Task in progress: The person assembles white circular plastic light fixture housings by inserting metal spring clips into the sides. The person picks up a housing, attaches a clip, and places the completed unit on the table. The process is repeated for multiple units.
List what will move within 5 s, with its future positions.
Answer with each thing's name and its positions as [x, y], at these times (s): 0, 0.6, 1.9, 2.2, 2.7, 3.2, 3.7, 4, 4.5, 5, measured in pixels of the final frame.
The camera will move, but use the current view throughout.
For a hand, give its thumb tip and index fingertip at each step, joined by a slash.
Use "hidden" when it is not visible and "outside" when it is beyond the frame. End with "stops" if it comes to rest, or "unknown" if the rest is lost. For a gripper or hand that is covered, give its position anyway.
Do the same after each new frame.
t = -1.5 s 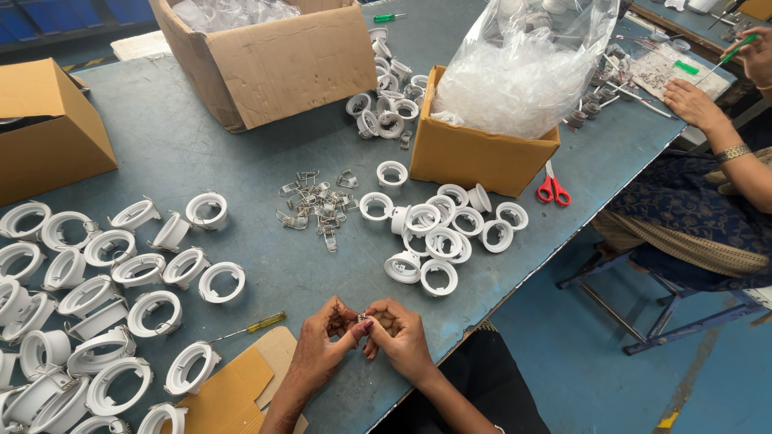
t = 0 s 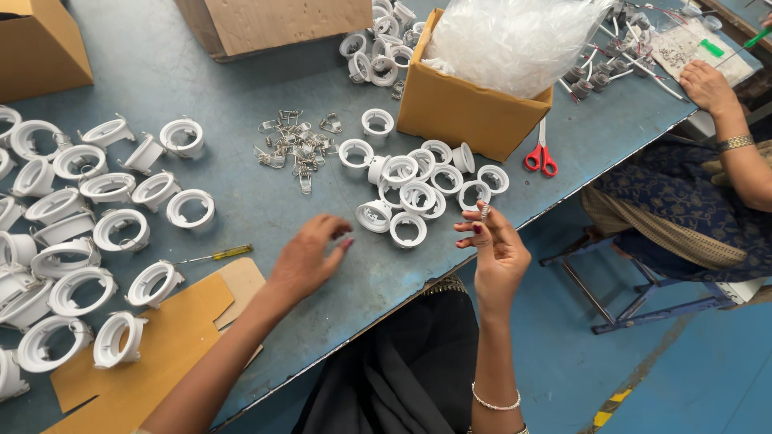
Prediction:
white circular plastic housing: [374, 216] [362, 213] [339, 298] [348, 306] [346, 304] [348, 307] [344, 322] [343, 321] [345, 321] [336, 317]
metal spring clip: [484, 213] [471, 227] [367, 319] [367, 326] [371, 326] [369, 332] [364, 346] [366, 345] [371, 344] [356, 328]
left hand: [350, 244]/[345, 228] [369, 212]/[354, 196] [298, 285]/[357, 286] [321, 305]/[361, 300] [339, 310]/[360, 301] [382, 314]/[364, 305] [377, 326]/[359, 318] [376, 323]/[355, 316] [373, 316]/[352, 293] [352, 299]/[334, 281]
right hand: [475, 223]/[478, 202] [463, 236]/[456, 221] [377, 314]/[363, 321] [380, 323]/[366, 335] [385, 321]/[371, 336] [379, 323]/[361, 328] [364, 332]/[350, 345] [362, 333]/[354, 342] [369, 324]/[354, 332] [357, 308]/[350, 311]

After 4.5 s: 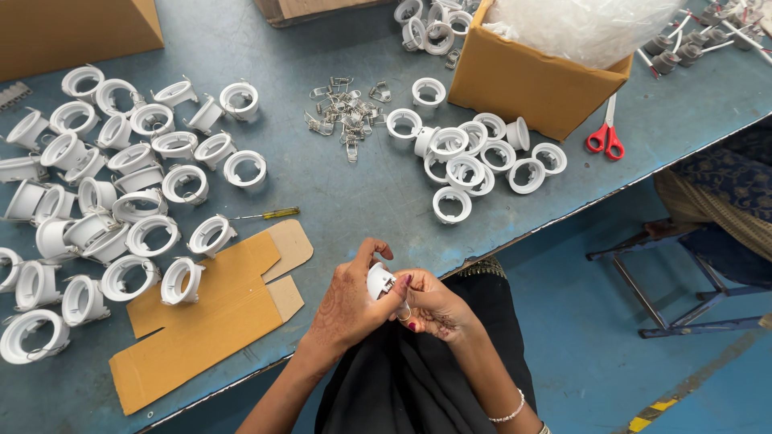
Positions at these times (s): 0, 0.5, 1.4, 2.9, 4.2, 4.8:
white circular plastic housing: [380, 282] [371, 278] [369, 301] [359, 284] [361, 285] [331, 264]
metal spring clip: [403, 306] [389, 289] [381, 276] [375, 272] [372, 279] [338, 263]
left hand: [408, 278]/[388, 254] [388, 261]/[372, 242] [378, 264]/[397, 290] [374, 262]/[378, 272] [367, 285]/[358, 276] [328, 257]/[312, 236]
right hand: [403, 287]/[387, 294] [393, 271]/[385, 273] [385, 271]/[376, 260] [379, 271]/[382, 277] [377, 273]/[376, 266] [348, 262]/[339, 252]

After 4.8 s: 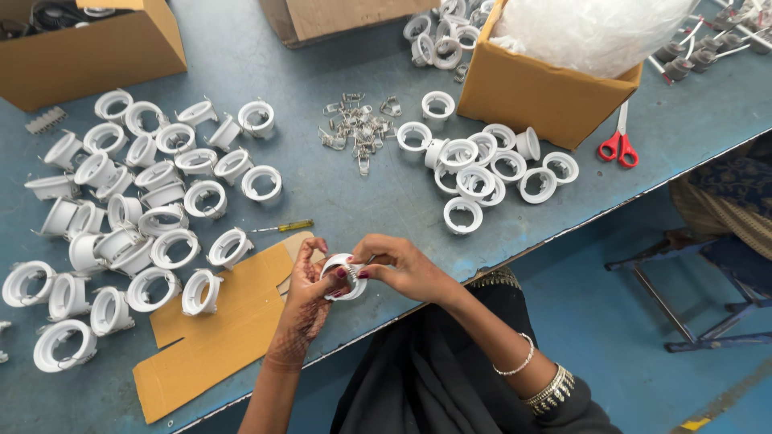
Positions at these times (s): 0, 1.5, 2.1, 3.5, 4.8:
white circular plastic housing: [344, 276] [332, 213] [361, 235] [358, 245] [360, 248]
metal spring clip: hidden [361, 169] [374, 210] [374, 216] [383, 231]
metal spring clip: hidden [366, 166] [380, 203] [404, 207] [407, 203]
left hand: [341, 269]/[325, 250] [328, 183]/[334, 185] [366, 208]/[371, 216] [369, 210]/[372, 220] [377, 229]/[375, 226]
right hand: [361, 274]/[352, 265] [370, 167]/[370, 162] [387, 210]/[385, 208] [407, 206]/[401, 195] [386, 227]/[381, 224]

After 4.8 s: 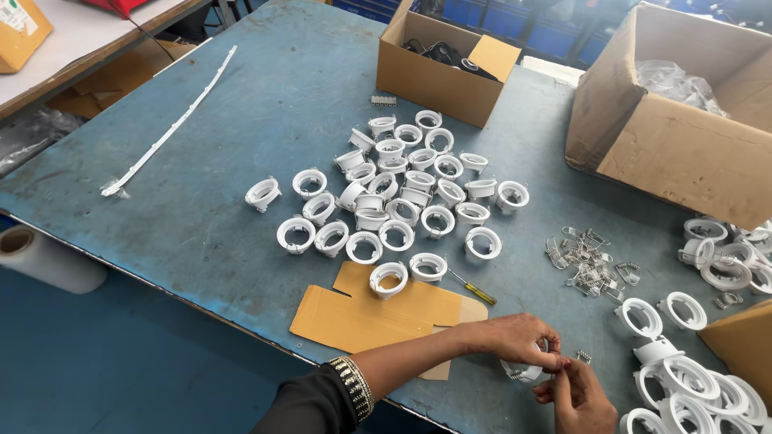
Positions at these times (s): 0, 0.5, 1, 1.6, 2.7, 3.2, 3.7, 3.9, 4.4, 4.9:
white circular plastic housing: [522, 365] [529, 373] [542, 375] [540, 372] [581, 358] [570, 340] [565, 352] [584, 359] [569, 349] [565, 354]
metal spring clip: [555, 373] [562, 370] [565, 374] [570, 380] [614, 374] [577, 367] [564, 368] [577, 376] [575, 373] [565, 378]
left hand: [558, 369]/[548, 359] [564, 363]/[559, 366] [572, 355]/[570, 364] [573, 353]/[565, 362] [573, 345]/[598, 342] [567, 312]/[591, 327] [567, 309]/[581, 354] [582, 329]/[602, 354] [574, 317]/[588, 348] [571, 320]/[580, 353]
right hand: [559, 370]/[555, 363] [569, 368]/[576, 369] [584, 376]/[587, 372] [576, 378]/[585, 370] [611, 385]/[603, 367] [578, 373]/[570, 355] [575, 378]/[560, 363] [586, 380]/[569, 365] [584, 387]/[562, 375] [574, 388]/[553, 384]

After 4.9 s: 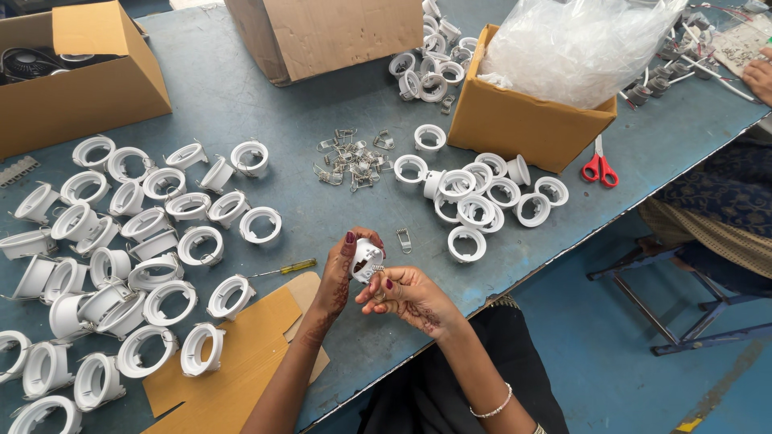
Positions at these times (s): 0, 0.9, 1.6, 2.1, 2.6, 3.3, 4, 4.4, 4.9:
white circular plastic housing: [365, 259] [368, 263] [364, 266] [369, 269] [368, 270] [361, 268] [362, 276] [363, 279] [358, 283]
metal spring clip: [378, 277] [384, 284] [380, 289] [382, 292] [382, 289] [377, 275] [372, 255] [370, 256] [368, 261]
left hand: [346, 233]/[375, 245] [366, 246]/[381, 253] [386, 264]/[384, 265] [393, 269]/[384, 269] [392, 265]/[379, 265] [379, 251]/[364, 246] [365, 242]/[380, 264] [363, 241]/[381, 269] [363, 252]/[379, 278]
right hand: [387, 279]/[375, 290] [394, 277]/[382, 284] [390, 277]/[375, 296] [386, 282]/[378, 291] [386, 279]/[375, 282] [382, 264]/[378, 264] [378, 255]/[376, 256] [370, 255]/[368, 258] [368, 260]/[359, 253]

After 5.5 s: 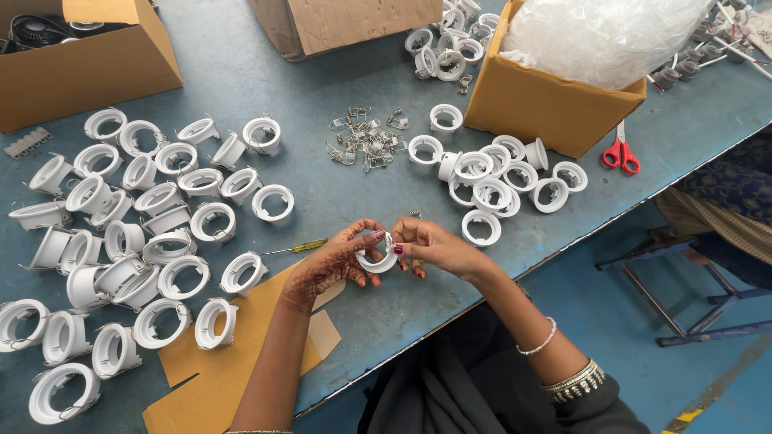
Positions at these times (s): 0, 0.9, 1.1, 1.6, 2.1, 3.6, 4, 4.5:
white circular plastic housing: [376, 252] [379, 250] [379, 251] [379, 251] [383, 258] [388, 251] [379, 245] [352, 224]
metal spring clip: [388, 244] [394, 241] [395, 242] [392, 240] [395, 244] [397, 242] [390, 237] [359, 225]
left hand: [375, 232]/[383, 238] [391, 237]/[391, 236] [391, 235]/[392, 236] [388, 234]/[394, 240] [390, 236]/[396, 244] [395, 245]/[390, 235] [383, 240]/[376, 221] [350, 226]/[343, 198]
right hand: [395, 249]/[394, 250] [400, 238]/[403, 251] [403, 239]/[402, 252] [398, 239]/[399, 248] [402, 249]/[405, 254] [407, 244]/[402, 235] [402, 247]/[390, 231] [423, 237]/[417, 220]

